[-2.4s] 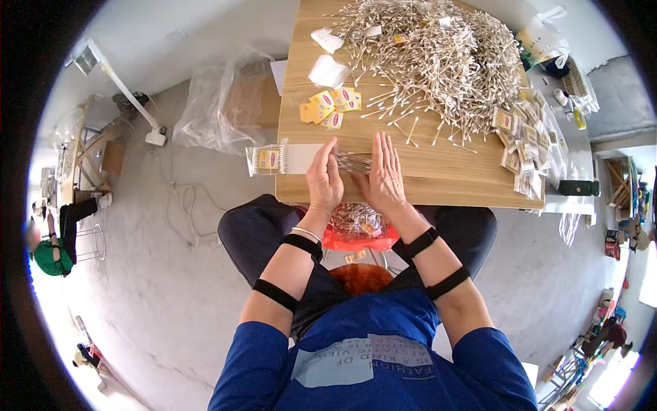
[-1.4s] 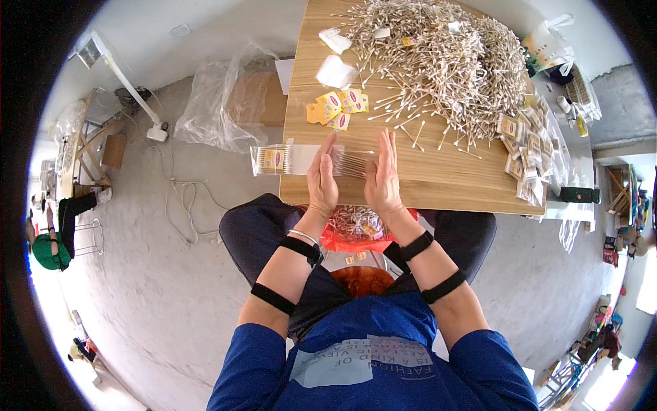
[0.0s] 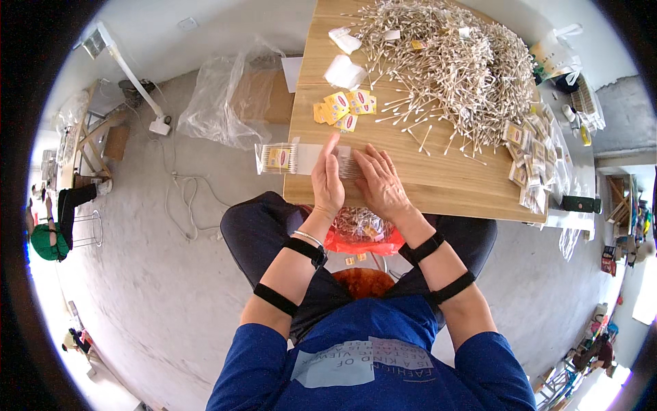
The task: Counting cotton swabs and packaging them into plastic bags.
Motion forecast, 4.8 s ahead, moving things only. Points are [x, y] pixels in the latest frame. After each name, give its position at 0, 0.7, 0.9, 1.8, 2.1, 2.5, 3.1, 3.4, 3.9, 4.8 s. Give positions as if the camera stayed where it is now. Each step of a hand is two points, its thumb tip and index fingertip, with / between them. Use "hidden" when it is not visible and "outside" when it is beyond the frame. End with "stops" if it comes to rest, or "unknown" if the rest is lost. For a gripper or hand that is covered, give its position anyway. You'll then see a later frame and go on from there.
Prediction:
single cotton swab: [424, 139] [424, 139] [424, 139] [422, 138] [389, 146] [366, 152] [366, 152] [366, 152] hidden hidden
single cotton swab: [415, 125] [415, 125] [415, 125] [415, 125] [415, 125] [407, 128] [420, 169] [421, 169] [370, 153] hidden
right hand: [360, 182]/[358, 151] [375, 164]/[371, 152] [397, 184]/[394, 168] [419, 152]/[425, 151] [400, 159]/[400, 151] [406, 138]/[402, 129] [402, 175]/[412, 170] [412, 172]/[419, 173] [380, 146]/[380, 142] [380, 142]/[381, 143]

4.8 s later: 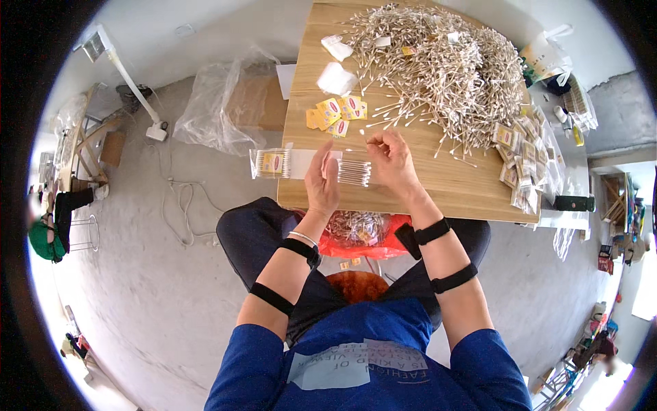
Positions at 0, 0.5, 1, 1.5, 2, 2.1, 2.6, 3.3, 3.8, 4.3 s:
single cotton swab: [370, 142] [384, 169] [380, 190] [380, 196] [394, 189] [395, 189] [395, 200] [397, 201] [394, 194] [411, 192]
left hand: [333, 158]/[331, 143] [369, 172]/[370, 168] [367, 182]/[364, 176] [380, 184]/[383, 176] [382, 195]/[388, 191] [384, 195]/[386, 190] [388, 195]/[391, 193] [392, 198]/[392, 193] [384, 199]/[383, 200] [384, 241]/[384, 234]
right hand: [370, 147]/[371, 148] [385, 170]/[387, 170] [391, 193]/[391, 190] [386, 203]/[390, 200] [393, 204]/[396, 206] [394, 204]/[398, 207] [388, 212]/[393, 215] [390, 213]/[400, 217] [392, 211]/[401, 215] [403, 210]/[409, 211]

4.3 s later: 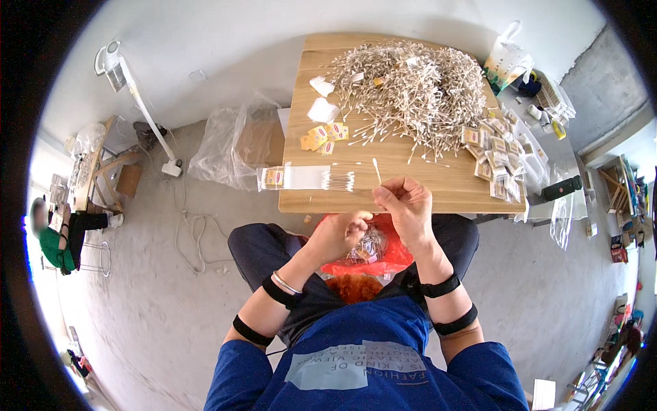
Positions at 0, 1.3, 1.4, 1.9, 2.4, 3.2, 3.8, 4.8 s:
single cotton swab: [379, 176] [372, 177] [375, 176] [362, 209] [363, 168] [341, 168] [347, 171] hidden
left hand: [367, 229]/[368, 225] [346, 196]/[346, 204] [361, 213]/[355, 224] [351, 246]/[346, 245] [322, 199]/[325, 195] [333, 156]/[336, 155] [334, 158]/[343, 161] [340, 186]/[337, 170]
right hand: [374, 191]/[379, 192] [368, 191]/[372, 194] [371, 192]/[375, 195] [366, 216]/[370, 215] [364, 181]/[362, 175] [345, 173]/[348, 171] [350, 173]/[347, 179] [375, 156]/[375, 148]

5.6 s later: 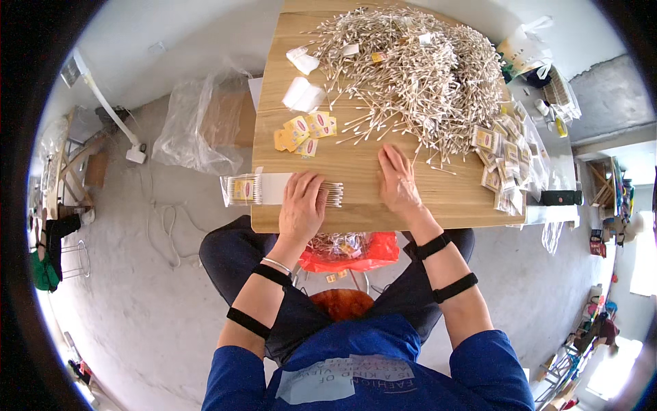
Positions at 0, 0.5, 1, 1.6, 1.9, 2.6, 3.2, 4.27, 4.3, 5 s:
single cotton swab: [416, 155] [416, 155] [408, 169] [335, 174] [333, 175] hidden hidden hidden hidden hidden
left hand: [325, 192]/[320, 178] [321, 190]/[317, 177] [324, 190]/[319, 177] [315, 188]/[313, 164] [320, 187]/[319, 165] [292, 181]/[289, 161] [289, 181]/[290, 160] unknown
right hand: [383, 175]/[382, 151] [378, 220]/[380, 214] [407, 179]/[414, 179] [349, 181]/[342, 162] [359, 216]/[359, 193] [311, 208]/[325, 170] [330, 187]/[340, 159] [344, 170]/[337, 156] [343, 171]/[335, 156] [337, 192]/[345, 159]

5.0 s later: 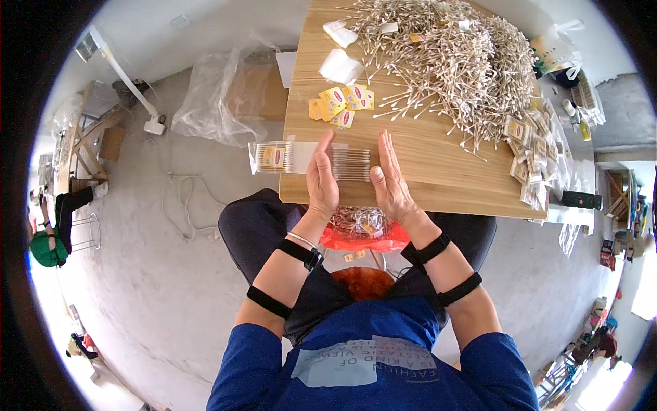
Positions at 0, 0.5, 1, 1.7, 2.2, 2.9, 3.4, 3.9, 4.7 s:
right hand: [375, 165]/[384, 134] [357, 167]/[376, 131] [343, 192]/[359, 149] [350, 195]/[359, 148] [350, 193]/[359, 147] [352, 187]/[359, 147] [350, 186]/[358, 147] [347, 186]/[358, 146] [346, 193]/[357, 147]

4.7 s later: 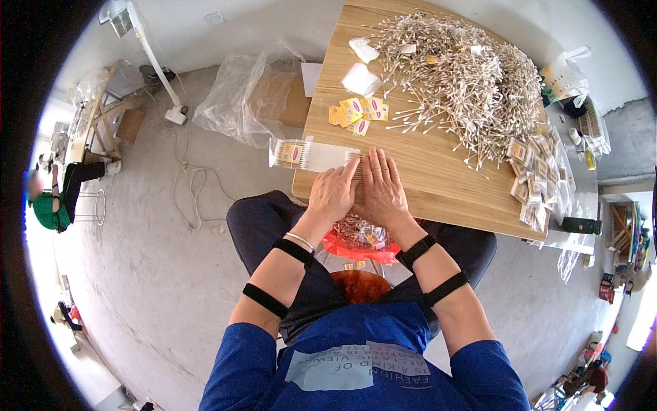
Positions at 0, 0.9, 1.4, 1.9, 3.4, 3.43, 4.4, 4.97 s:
row of cotton swabs: [359, 165] [358, 168] [357, 170] [353, 170] [342, 164] [341, 165] [315, 159] [313, 158]
single cotton swab: hidden [353, 137] [364, 146] stops
left hand: [354, 181]/[355, 158] [351, 148]/[348, 146] [343, 158]/[347, 143] [328, 153]/[342, 142] [310, 144]/[319, 133] [307, 142]/[314, 130] [278, 143]/[287, 135] [259, 142]/[281, 131]

